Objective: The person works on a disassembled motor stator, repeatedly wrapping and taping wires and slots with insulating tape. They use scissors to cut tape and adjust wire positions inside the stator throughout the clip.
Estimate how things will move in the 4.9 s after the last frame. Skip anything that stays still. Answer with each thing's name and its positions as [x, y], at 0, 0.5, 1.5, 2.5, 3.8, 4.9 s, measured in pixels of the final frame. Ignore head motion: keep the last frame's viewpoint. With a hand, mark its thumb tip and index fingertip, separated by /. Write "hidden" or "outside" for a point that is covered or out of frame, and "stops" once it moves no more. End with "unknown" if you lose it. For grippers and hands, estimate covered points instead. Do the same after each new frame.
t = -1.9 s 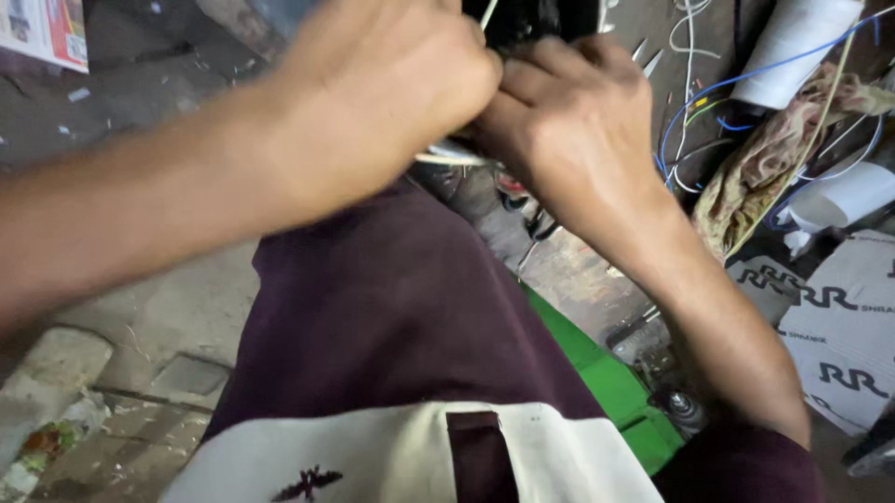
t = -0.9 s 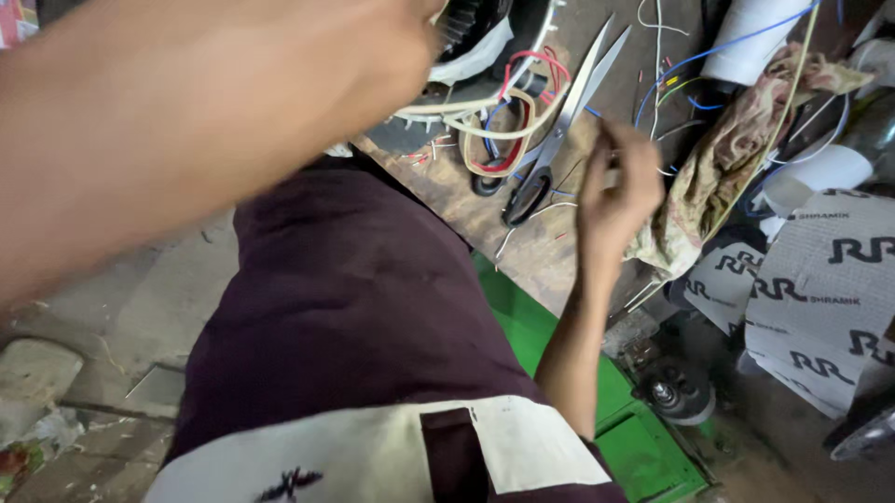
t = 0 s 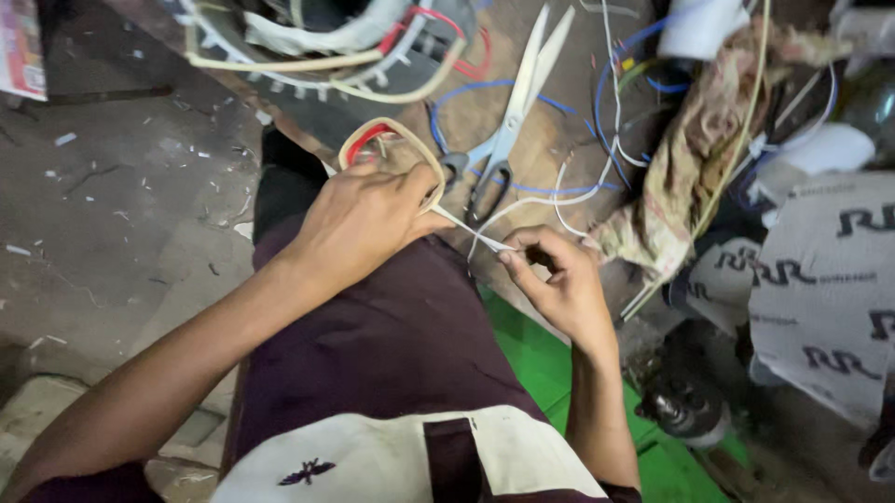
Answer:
masking tape roll with red core: [392, 161] [404, 255] [347, 238] [467, 127] [428, 124] [428, 124]
strip of white tape: [468, 231] [471, 282] [442, 267] [567, 267] outside [131, 6]
left hand: [456, 224]/[433, 179] [432, 280]/[432, 266] [424, 269]/[413, 263] [542, 179]/[632, 140] outside [52, 14]/outside
right hand: [505, 257]/[512, 246] [498, 302]/[499, 282] [429, 276]/[439, 255] [554, 275]/[573, 262] outside [166, 71]/[163, 5]

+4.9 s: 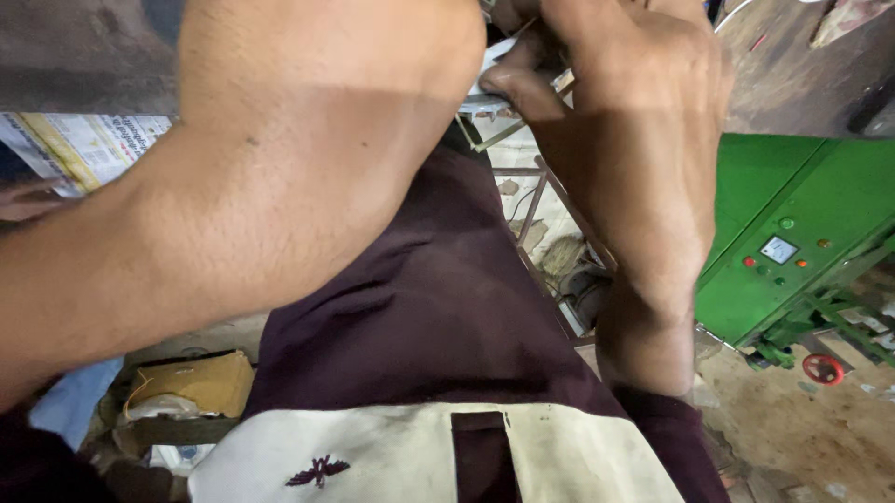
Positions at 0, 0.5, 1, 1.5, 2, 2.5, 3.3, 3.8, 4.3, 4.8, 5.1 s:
masking tape roll with red core: outside outside outside outside outside outside outside outside outside outside [704, 61]
strip of white tape: hidden hidden hidden hidden hidden hidden hidden hidden hidden outside [794, 66]
left hand: [447, 108]/[427, 93] [442, 119]/[430, 105] [454, 81]/[443, 57] [464, 45]/[454, 22] [415, 14]/outside [433, 67]/[427, 40] [447, 53]/[440, 41] [699, 255]/[750, 145] outside outside [802, 92]/[802, 49]
right hand: [521, 95]/[533, 34] [540, 85]/[563, 30] [524, 90]/[542, 25] [497, 73]/outside [497, 97]/outside [534, 70]/[560, 19] [536, 72]/[538, 42] outside outside outside [777, 71]/[804, 43]

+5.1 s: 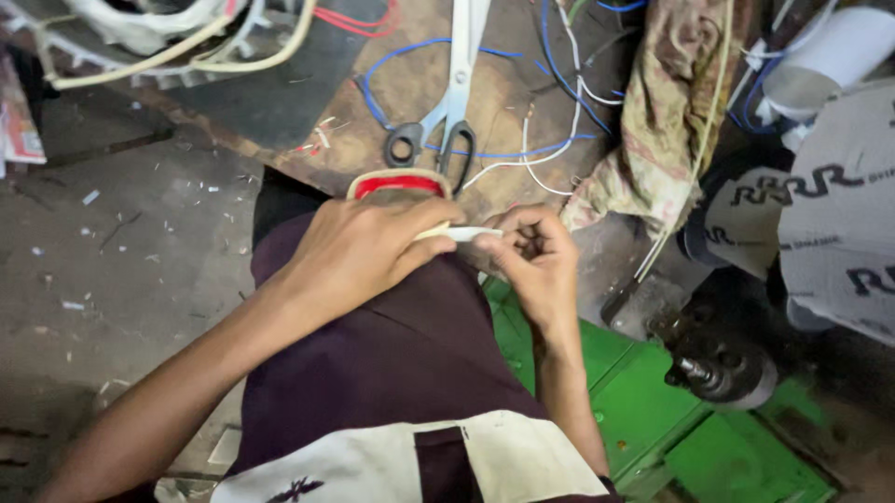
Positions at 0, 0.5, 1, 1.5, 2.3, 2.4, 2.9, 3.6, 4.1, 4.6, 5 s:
masking tape roll with red core: [400, 198] [404, 252] [437, 152] [438, 112] stops
strip of white tape: [473, 233] [466, 283] [481, 279] [502, 275] [99, 70] [90, 79] [59, 32] [46, 30] [53, 31] [60, 33] [65, 34]
left hand: [448, 247]/[451, 211] [436, 295]/[441, 267] [519, 167]/[530, 142] [296, 188]/[326, 151] outside outside outside outside outside outside outside
right hand: [482, 241]/[503, 227] [453, 295]/[461, 271] [539, 311]/[547, 310] [500, 274]/[507, 259] [79, 35]/[110, 29] [76, 44]/[103, 34] [44, 2]/outside [44, 17]/outside [45, 30]/[75, 21] [75, 32]/outside [31, 28]/[59, 10]

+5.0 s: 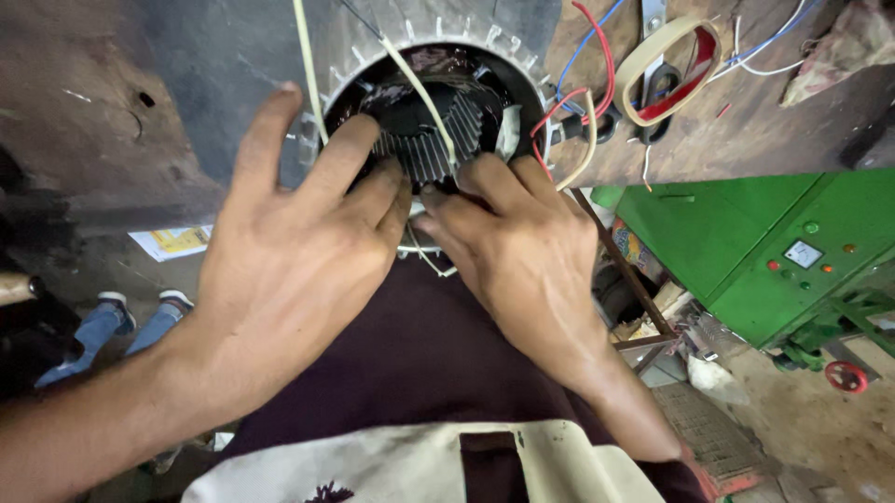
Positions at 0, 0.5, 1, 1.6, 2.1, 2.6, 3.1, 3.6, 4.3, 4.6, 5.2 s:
masking tape roll with red core: [668, 70] [668, 70] [668, 70] [668, 70] [668, 70] [716, 77] [693, 180] [642, 157] [637, 162] [631, 140] [658, 70]
strip of white tape: [417, 205] [423, 201] [428, 196] [465, 192] hidden hidden hidden hidden hidden hidden hidden
strip of white tape: hidden hidden hidden hidden hidden hidden hidden [722, 161] [695, 165] [696, 160] outside
left hand: [374, 227]/[378, 188] [364, 217]/[379, 202] [390, 211]/[389, 179] [411, 208]/[414, 205] [665, 236]/[664, 189] [760, 104]/[759, 60] [755, 207]/[753, 142] [716, 187]/[707, 153] [692, 185]/[681, 171] [700, 162]/[693, 149] [692, 89]/[760, 3]
right hand: [429, 229]/[438, 208] [430, 227]/[440, 210] [442, 221]/[440, 196] [743, 147]/[754, 126] [793, 30]/[793, 5] [746, 55]/[759, 35] [724, 128]/[731, 113] [764, 154]/[763, 144] [705, 166]/[709, 137] [698, 152]/[708, 136] outside

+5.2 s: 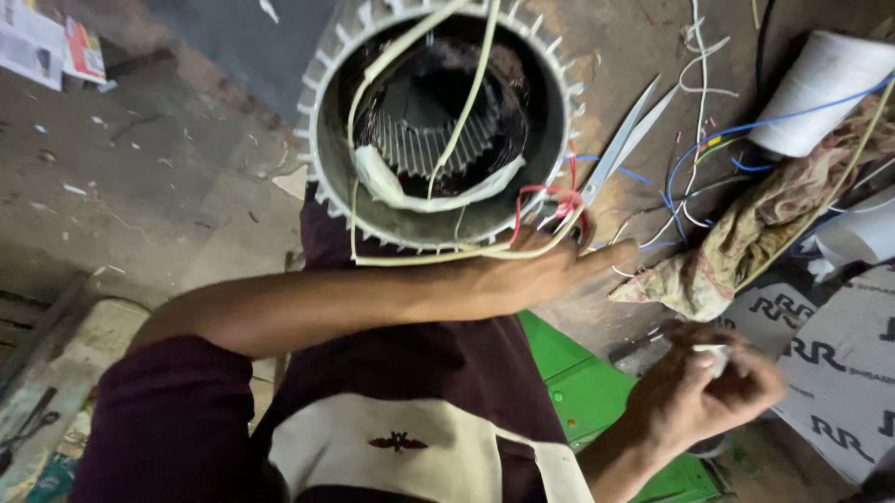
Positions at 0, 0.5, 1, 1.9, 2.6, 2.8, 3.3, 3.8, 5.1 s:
masking tape roll with red core: [559, 231] [528, 234] stops
strip of white tape: [712, 358] [516, 238] [437, 217] hidden hidden hidden hidden hidden hidden
left hand: [568, 258]/[631, 234] [507, 365]/[507, 338] [424, 232]/[402, 221] [395, 230]/[393, 220] [354, 186]/[366, 181] [327, 188]/[339, 184] [329, 194]/[338, 188] [397, 210]/[388, 202] [400, 238]/[391, 207]
right hand: [694, 356]/[729, 351] [544, 252]/[553, 237] [463, 222]/[468, 209] [487, 220]/[499, 184] [473, 215]/[486, 168] [473, 203]/[482, 162] [468, 201]/[479, 158] [474, 220]/[477, 199] [477, 196]/[455, 167]

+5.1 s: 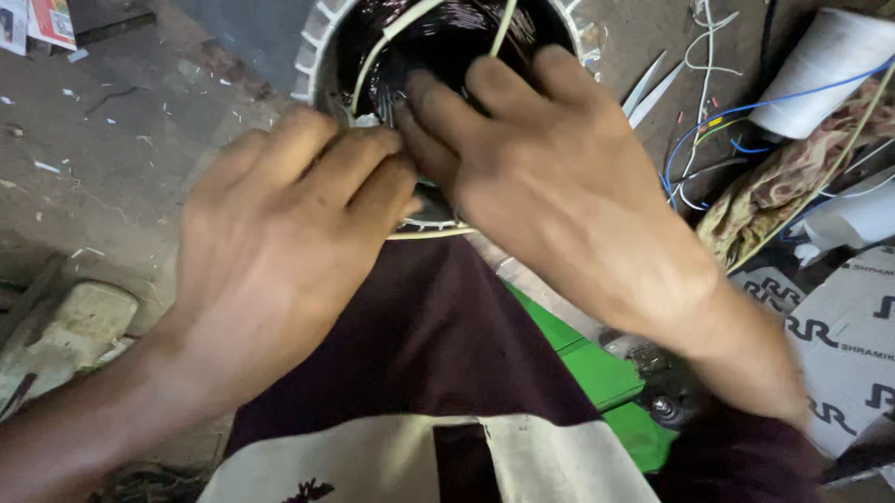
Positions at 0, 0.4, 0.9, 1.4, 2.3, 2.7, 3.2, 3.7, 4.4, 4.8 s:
masking tape roll with red core: [524, 214] [524, 214] [524, 214] [524, 214] [524, 214] [524, 214] [524, 214] [524, 214] [500, 240] [485, 253]
motor stator in finned housing: [441, 63] [441, 63] [441, 63] [441, 63] [441, 63] [438, 85] [455, 145] [437, 166] stops
left hand: [398, 213]/[389, 179] [415, 189]/[417, 174] [423, 192]/[426, 178] [427, 208]/[420, 206] [364, 212]/[373, 179] [261, 205]/[245, 51] [214, 143]/[235, 7] [488, 280]/[513, 253] [526, 268]/[546, 254] [543, 293]/[531, 282]
right hand: [477, 169]/[455, 139] [525, 207]/[472, 174] [510, 191]/[504, 176] [499, 188]/[494, 168] [694, 141]/[701, 112] [713, 50]/outside [600, 185]/[610, 141] [608, 236]/[617, 223] [540, 275]/[551, 271] [538, 288]/[573, 258]

